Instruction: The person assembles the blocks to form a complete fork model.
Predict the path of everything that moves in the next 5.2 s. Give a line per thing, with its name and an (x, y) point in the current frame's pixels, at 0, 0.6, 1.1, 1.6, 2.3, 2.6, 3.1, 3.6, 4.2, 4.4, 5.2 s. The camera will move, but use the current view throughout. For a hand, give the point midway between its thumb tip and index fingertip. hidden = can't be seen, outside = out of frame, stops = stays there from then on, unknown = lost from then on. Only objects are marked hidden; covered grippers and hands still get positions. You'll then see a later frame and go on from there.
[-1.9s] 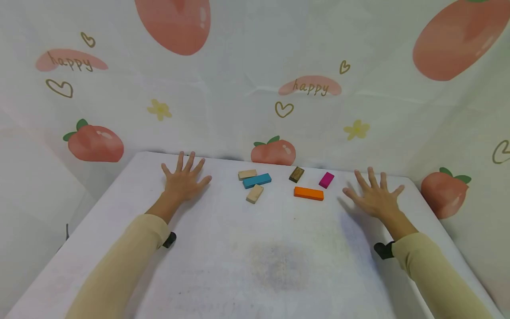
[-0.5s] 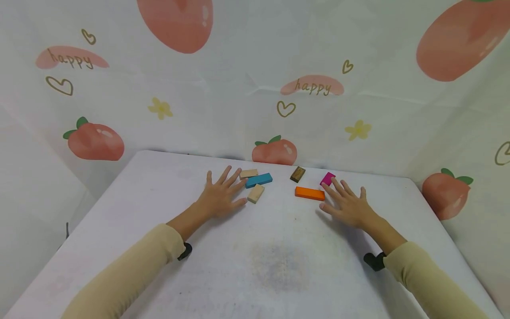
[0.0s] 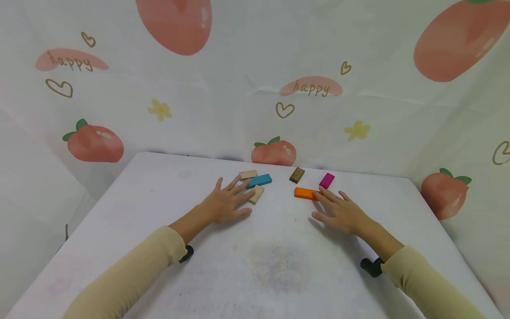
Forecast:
light wooden block: (256, 194) (257, 197) (259, 201) (268, 210) (273, 217) (275, 219) (280, 223) (285, 228) stops
long orange block: (308, 194) (308, 195) (305, 195) (301, 197) (299, 198) (297, 197) (297, 199) (291, 199) (286, 203) stops
left hand: (250, 202) (253, 207) (254, 212) (263, 223) (269, 229) (271, 233) (276, 239) (281, 244) (283, 245) stops
right hand: (313, 205) (311, 205) (309, 204) (307, 203) (304, 202) (300, 204) (297, 203) (290, 203) (285, 208) stops

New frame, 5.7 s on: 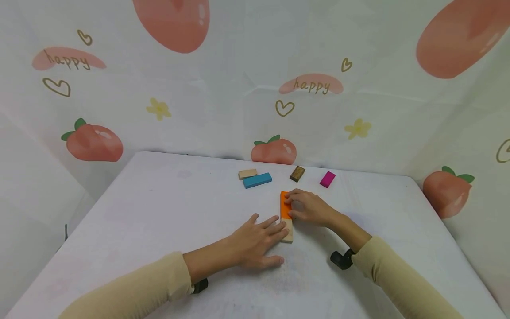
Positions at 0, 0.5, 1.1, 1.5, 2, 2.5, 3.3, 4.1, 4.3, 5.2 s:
long blue block: (257, 181) (257, 181) (257, 181) (257, 181) (257, 181) (257, 181) (259, 180) (266, 182) (268, 183) (278, 188)
right hand: (285, 211) (284, 215) (285, 222) stops

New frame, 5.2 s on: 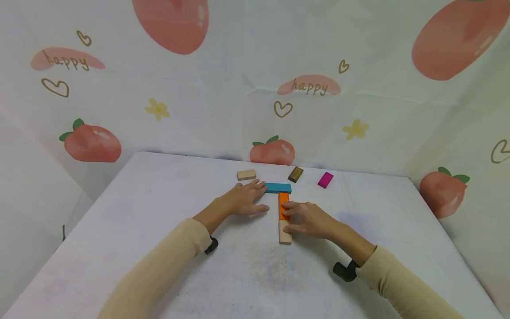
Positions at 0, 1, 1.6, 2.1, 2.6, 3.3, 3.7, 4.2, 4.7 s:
light wooden block: (246, 175) (246, 175) (246, 175) (246, 175) (246, 175) (247, 174) (252, 175) (255, 176) (258, 175)
left hand: (266, 198) (272, 199) (271, 198) (271, 198) (265, 190) (239, 181) (245, 187) (252, 187) (258, 188)

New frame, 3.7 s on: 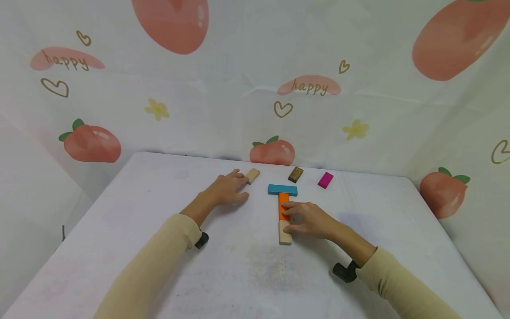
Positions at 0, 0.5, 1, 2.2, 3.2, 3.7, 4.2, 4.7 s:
light wooden block: (252, 175) (255, 176) (258, 176) (268, 176) stops
left hand: (245, 187) (252, 187) (258, 188) (268, 190) (268, 191) (276, 202) (280, 208) (280, 208)

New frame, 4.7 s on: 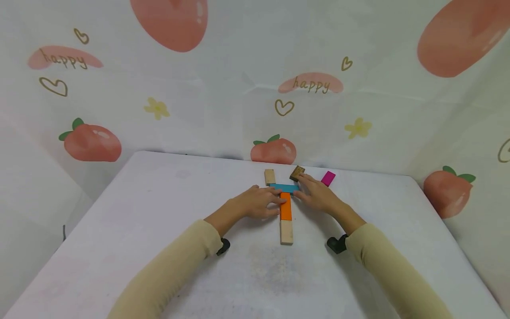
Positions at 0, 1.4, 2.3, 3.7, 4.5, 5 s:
dark brown block: (297, 174) (286, 177) stops
right hand: (294, 186) (287, 188) (286, 190) (287, 189) (297, 186) (327, 181)

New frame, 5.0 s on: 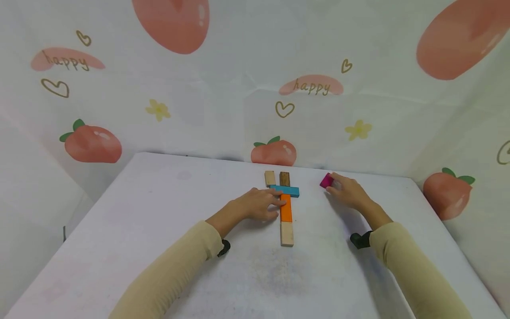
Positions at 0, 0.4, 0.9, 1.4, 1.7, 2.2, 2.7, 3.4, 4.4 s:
magenta block: (327, 181) (325, 179) (313, 179) (303, 180) (300, 180) stops
right hand: (327, 183) (327, 182) (315, 181) (303, 183) (300, 183) stops

